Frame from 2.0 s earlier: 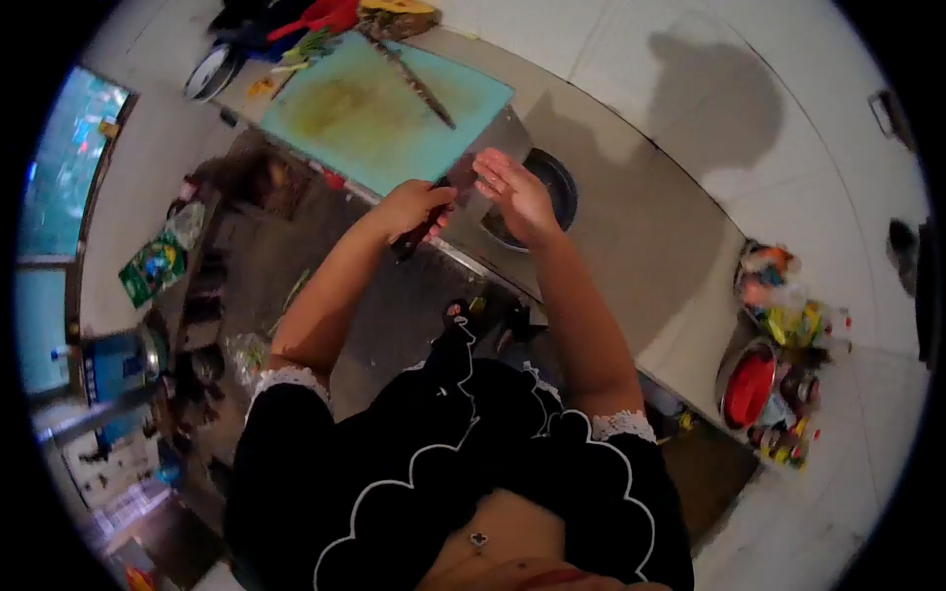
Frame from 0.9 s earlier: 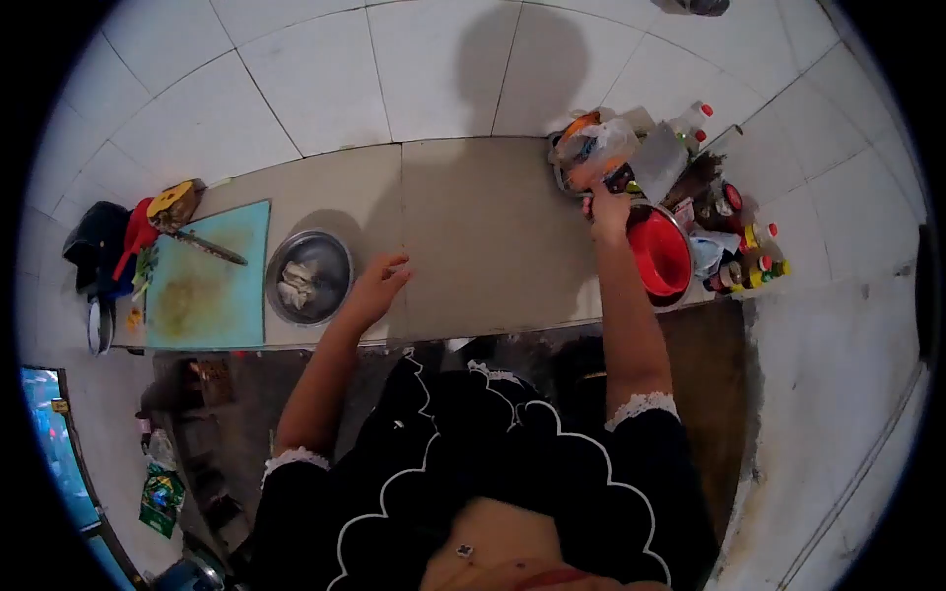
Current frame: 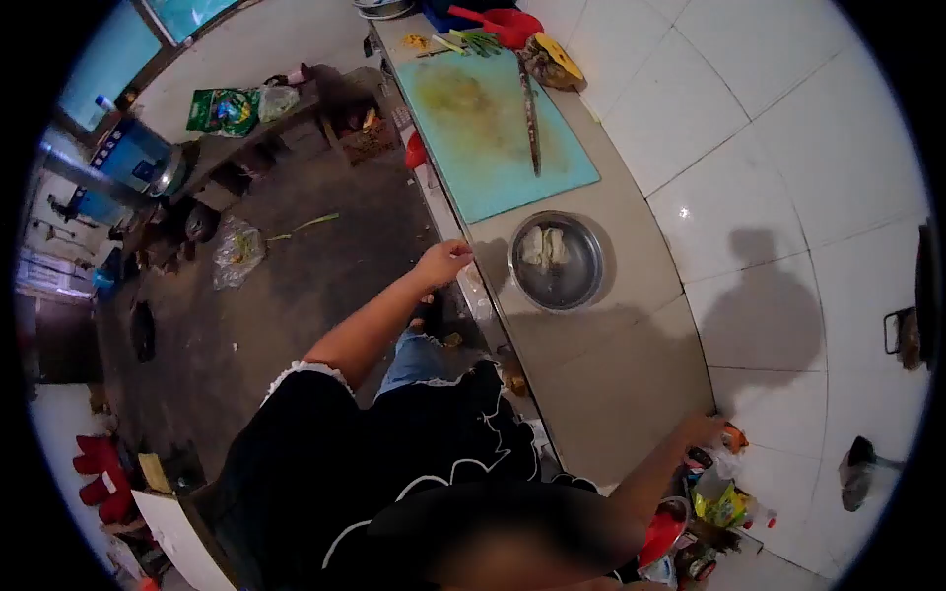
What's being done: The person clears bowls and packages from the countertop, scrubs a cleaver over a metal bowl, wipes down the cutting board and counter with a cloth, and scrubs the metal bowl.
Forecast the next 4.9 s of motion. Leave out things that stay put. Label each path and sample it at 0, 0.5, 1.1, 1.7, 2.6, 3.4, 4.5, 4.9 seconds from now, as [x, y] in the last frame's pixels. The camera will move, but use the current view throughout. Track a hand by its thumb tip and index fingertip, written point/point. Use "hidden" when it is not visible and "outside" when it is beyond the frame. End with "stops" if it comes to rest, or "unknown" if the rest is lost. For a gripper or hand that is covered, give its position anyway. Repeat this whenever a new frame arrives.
long thin dark metal blade: [529, 115] [525, 108] [608, 202] [782, 481] [777, 584] [751, 589] [776, 562] [776, 562]
left hand: [471, 258]/[468, 252] [541, 140]/[524, 144] [575, 252]/[569, 255] [624, 420]/[639, 399] [606, 399]/[614, 379] [630, 412]/[636, 395] [628, 410]/[633, 395] [616, 378]/[621, 362]
right hand: [709, 408]/[721, 418] [564, 258]/[569, 252] [625, 252]/[630, 250] [772, 465]/[767, 467] [786, 583]/[777, 588] [755, 581]/[752, 583] [773, 570]/[773, 571] [782, 458]/[785, 450]

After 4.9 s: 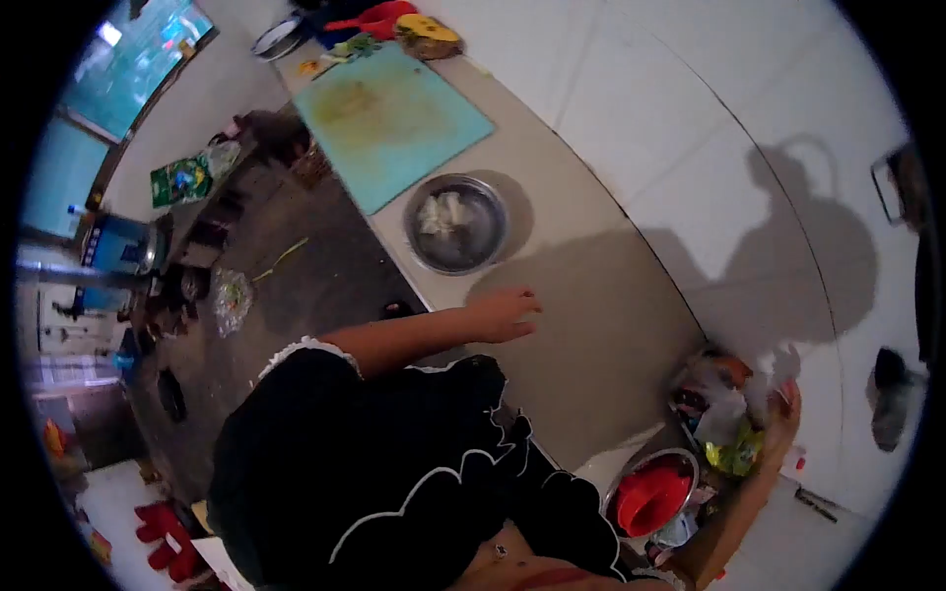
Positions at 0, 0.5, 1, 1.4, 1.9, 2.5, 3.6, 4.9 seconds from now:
pale dishcloth: [442, 214] [440, 215] [463, 219] [472, 216] [472, 220] [461, 220] [452, 215] [452, 215]
steel wool scrubber: hidden hidden hidden hidden hidden hidden [403, 138] [355, 114]
left hand: [530, 329]/[536, 311] [355, 216]/[360, 206] [328, 188]/[332, 182] [340, 185]/[344, 180] [348, 206]/[351, 203] [333, 173]/[336, 170] [328, 116]/[331, 113] [312, 94]/[304, 83]
right hand: [777, 391]/[782, 379] [432, 231]/[439, 208] [460, 224]/[466, 211] [479, 211]/[488, 200] [473, 216]/[482, 204] [450, 248]/[469, 230] [403, 149]/[409, 140] [352, 121]/[358, 116]

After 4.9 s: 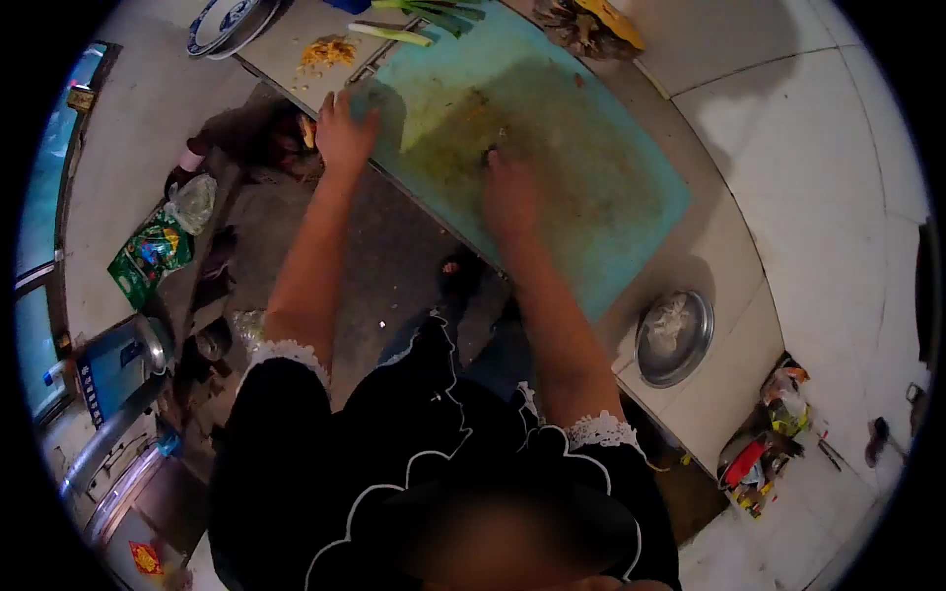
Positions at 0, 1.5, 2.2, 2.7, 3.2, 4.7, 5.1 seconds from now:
steel wool scrubber: [492, 155] [424, 120] [556, 121] [450, 112] [348, 117] [472, 169] [628, 181]
left hand: [374, 110]/[345, 90] [377, 109]/[352, 91] [310, 147]/[293, 135] [240, 191]/[231, 190] [260, 213]/[255, 209] [382, 130]/[360, 105] [383, 127]/[362, 102]
right hand: [493, 172]/[495, 156] [431, 132]/[432, 126] [551, 136]/[556, 131] [365, 166]/[364, 159] [368, 126]/[369, 122] [483, 190]/[485, 184] [604, 185]/[604, 187]

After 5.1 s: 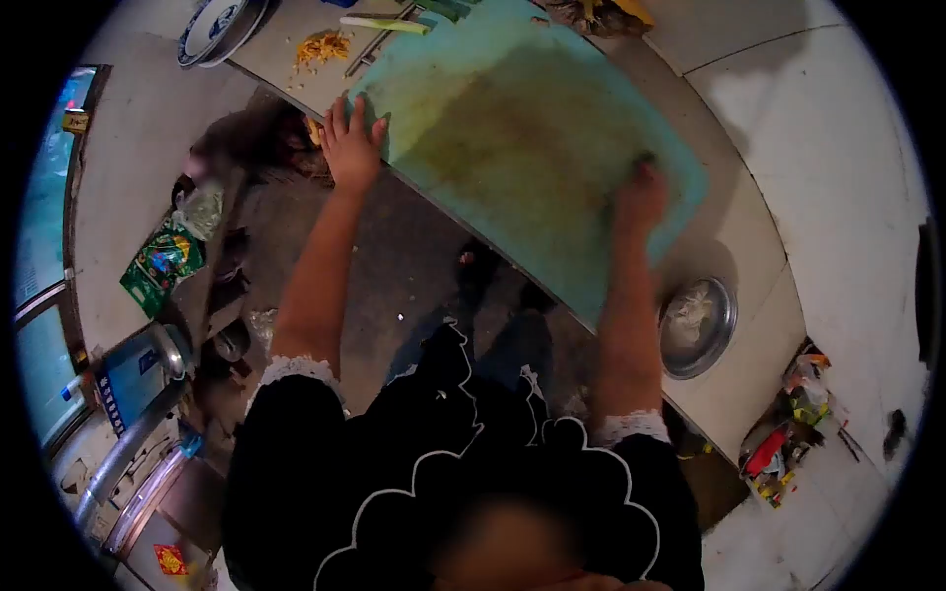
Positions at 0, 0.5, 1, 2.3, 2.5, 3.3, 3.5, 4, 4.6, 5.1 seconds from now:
steel wool scrubber: [645, 164] [629, 127] [589, 115] [504, 67] [558, 57] [632, 186] [699, 175] [676, 195] [555, 252] [551, 218]
left hand: [384, 121]/[360, 97] [385, 122]/[359, 98] [385, 121]/[361, 99] [375, 122]/[360, 98] [377, 122]/[361, 97] [373, 120]/[363, 98] [372, 122]/[364, 100] [373, 120]/[363, 98] [374, 119]/[361, 98] [301, 238]/[288, 227]
right hand: [620, 169]/[620, 172] [594, 133]/[599, 134] [561, 128]/[567, 131] [507, 81]/[510, 77] [530, 73]/[536, 72] [644, 193]/[647, 191] [687, 183]/[688, 187] [654, 202]/[655, 200] [549, 264]/[555, 254] [538, 218]/[547, 214]

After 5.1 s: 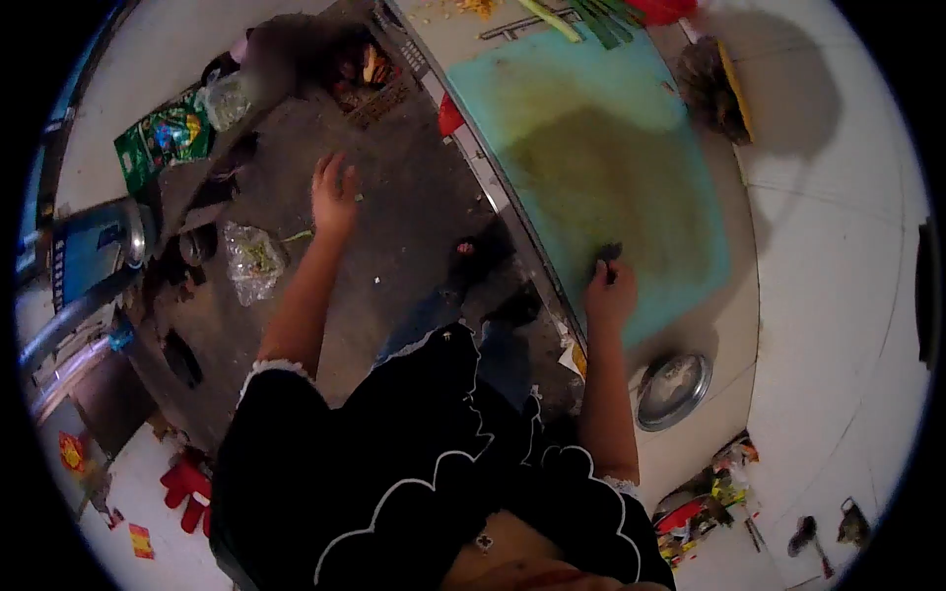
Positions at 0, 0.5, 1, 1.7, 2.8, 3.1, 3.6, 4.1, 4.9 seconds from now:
pale dishcloth: [670, 384] [670, 384] [670, 384] hidden [693, 389] [694, 385] [715, 277] [525, 132] [610, 134]
steel wool scrubber: [608, 260] [420, 100] [637, 237] [675, 403] hidden hidden hidden hidden hidden
left hand: [351, 172]/[342, 155] [342, 213]/[333, 202] [493, 202]/[497, 193] [660, 388]/[675, 380] [679, 401]/[693, 387] [668, 354]/[680, 341] [546, 239]/[550, 219] [415, 140]/[411, 128] [356, 163]/[353, 157]
right hand: [597, 255]/[604, 254] [425, 113]/[431, 110] [644, 247]/[639, 230] [671, 408]/[681, 402] [695, 390]/[687, 382] [693, 386]/[691, 382] [715, 273]/[726, 276] [519, 158]/[531, 137] [597, 144]/[604, 127]

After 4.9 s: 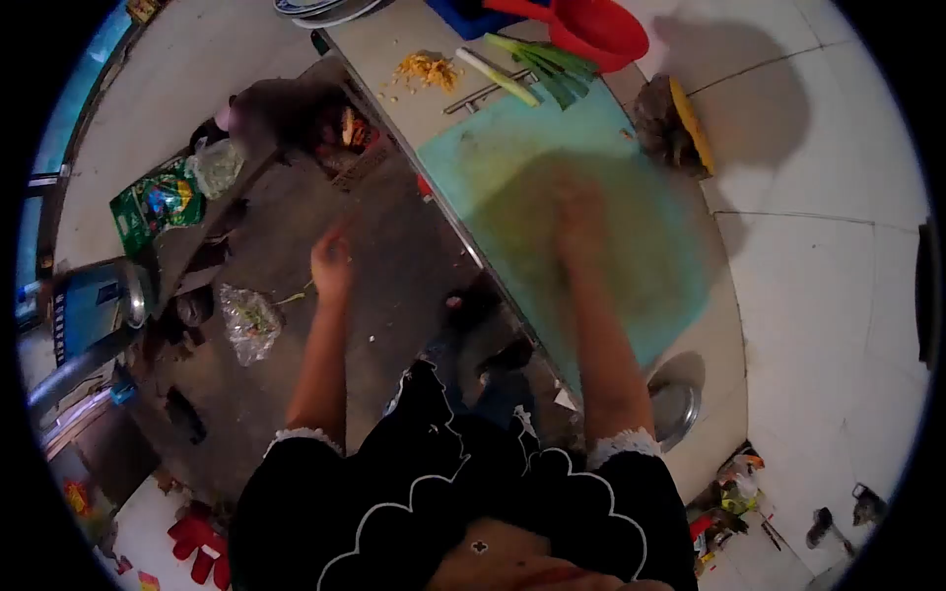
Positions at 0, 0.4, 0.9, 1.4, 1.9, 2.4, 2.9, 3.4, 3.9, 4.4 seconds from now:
pale dishcloth: [573, 192] [499, 124] [647, 200] [558, 207] [535, 269] [604, 360] [396, 166] [689, 371] [670, 429] [686, 428]
left hand: [342, 240]/[339, 234] [331, 252]/[327, 247] [340, 251]/[339, 247] [358, 233]/[358, 227] [368, 241]/[366, 235] [370, 246]/[368, 242] [322, 265]/[321, 259] [544, 260]/[545, 246] [651, 418]/[671, 407] [669, 418]/[669, 407]
right hand: [561, 205]/[567, 187] [497, 140]/[498, 126] [629, 201]/[632, 192] [547, 219]/[547, 201] [522, 269]/[526, 250] [590, 362]/[602, 344] [400, 177]/[402, 153] [689, 354]/[683, 323] [660, 434]/[669, 422] [673, 441]/[677, 433]

